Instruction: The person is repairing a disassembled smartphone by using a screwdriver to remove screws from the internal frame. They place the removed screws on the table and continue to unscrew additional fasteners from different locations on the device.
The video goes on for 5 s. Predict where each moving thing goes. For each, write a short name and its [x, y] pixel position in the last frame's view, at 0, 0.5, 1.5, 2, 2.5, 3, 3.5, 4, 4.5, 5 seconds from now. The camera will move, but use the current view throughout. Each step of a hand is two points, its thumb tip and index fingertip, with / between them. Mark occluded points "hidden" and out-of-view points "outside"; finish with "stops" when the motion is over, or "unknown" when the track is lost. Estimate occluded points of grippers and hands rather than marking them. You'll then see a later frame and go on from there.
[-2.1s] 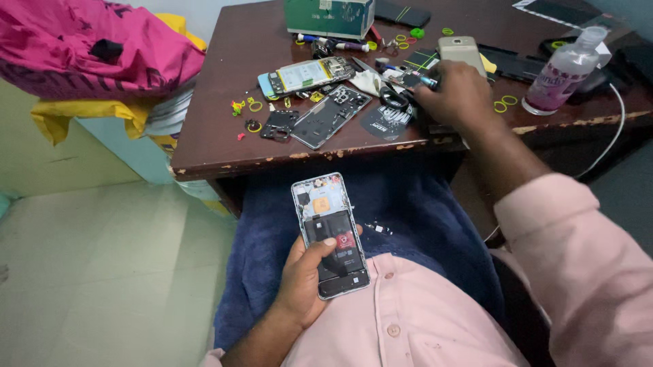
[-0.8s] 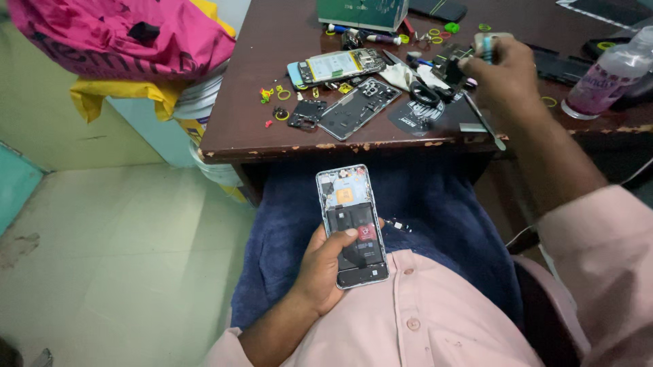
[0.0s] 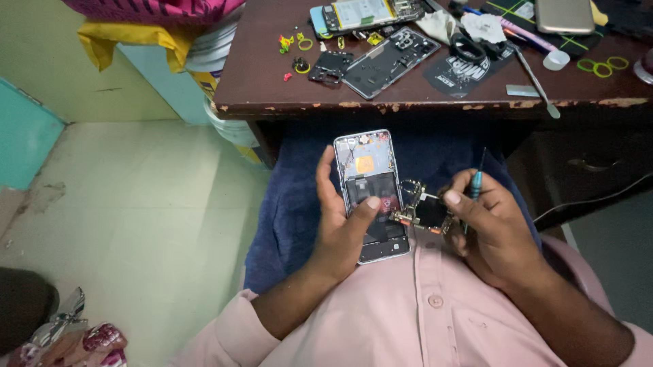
opened smartphone frame with battery: [371, 196] [376, 196] [375, 193] [387, 194] [390, 194] stops
phone motherboard: [424, 209] [426, 201] [430, 180] [435, 164] [414, 165] [410, 163] [409, 166] [397, 173] [391, 176] [443, 141]
small teal screwdriver: [475, 187] [483, 186] [486, 180] [500, 172] [483, 172] [479, 173] [475, 177] [467, 181] [464, 183] [505, 156]
left hand: [375, 202]/[337, 151] [388, 210]/[394, 209] [387, 211]/[385, 184] [392, 222]/[350, 154] [397, 230]/[371, 175] [395, 233]/[406, 228] [392, 232]/[407, 232] [393, 232]/[406, 219] [396, 234]/[395, 197] [393, 229]/[359, 164]
right hand: [452, 195]/[454, 195] [457, 189]/[457, 188] [459, 186]/[457, 185] [463, 178]/[468, 174] [445, 179]/[449, 176] [437, 179]/[446, 175] [437, 183]/[444, 179] [427, 189]/[433, 185] [421, 191]/[431, 186] [467, 156]/[477, 151]

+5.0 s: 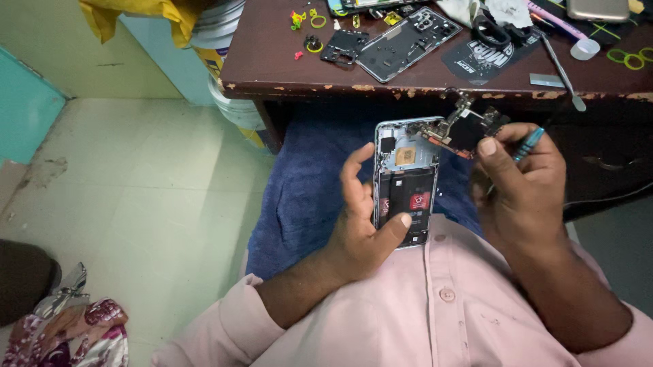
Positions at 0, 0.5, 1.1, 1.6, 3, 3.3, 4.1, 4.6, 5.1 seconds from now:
phone motherboard: [461, 127] [437, 134] [414, 142] [445, 121] [417, 134] [412, 137] [405, 144] [402, 145] [407, 148]
small teal screwdriver: [527, 145] [509, 147] [490, 153] [521, 140] [480, 152] [485, 137] [466, 127] [457, 136] [474, 152]
left hand: [403, 217]/[371, 149] [406, 218]/[385, 159] [408, 225]/[395, 156] [406, 223]/[369, 138] [392, 203]/[384, 151] stops
right hand: [486, 144]/[497, 138] [464, 149]/[475, 144] [442, 157]/[451, 152] [471, 140]/[483, 138] [441, 143]/[445, 116] [441, 138]/[440, 124] [428, 135]/[422, 129] [423, 134]/[418, 114] [433, 148]/[430, 125]

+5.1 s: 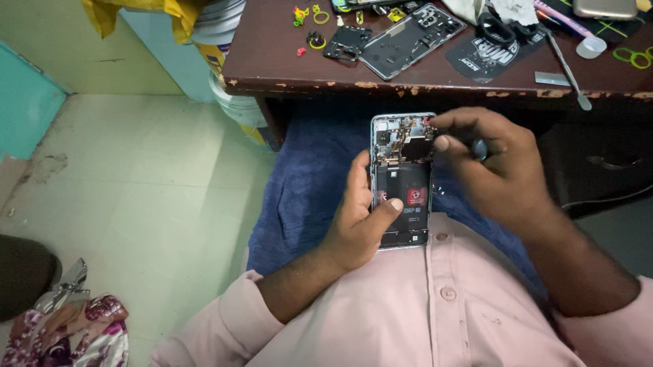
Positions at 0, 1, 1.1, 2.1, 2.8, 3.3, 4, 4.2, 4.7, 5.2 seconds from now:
phone motherboard: [410, 145] [410, 148] [410, 149] [408, 148] [415, 150] [418, 148] [429, 136] [441, 121] [418, 148] [410, 148]
small teal screwdriver: [479, 149] [481, 133] [479, 135] [452, 165] [485, 141] [479, 142] [510, 144] [523, 140] [497, 146] [469, 166]
left hand: [397, 203]/[386, 148] [373, 152]/[397, 149] [380, 152]/[401, 150] [369, 154]/[397, 147] [376, 167]/[404, 142] [378, 167]/[405, 143] [391, 162]/[408, 152] [382, 160]/[400, 147] [388, 174]/[400, 150] [385, 171]/[397, 149]
right hand: [437, 145]/[434, 122] [442, 141]/[434, 131] [439, 142]/[431, 128] [426, 151]/[424, 120] [446, 145]/[436, 144] [448, 143]/[433, 147] [463, 137]/[460, 136] [473, 128]/[471, 130] [449, 141]/[445, 136] [439, 152]/[449, 120]

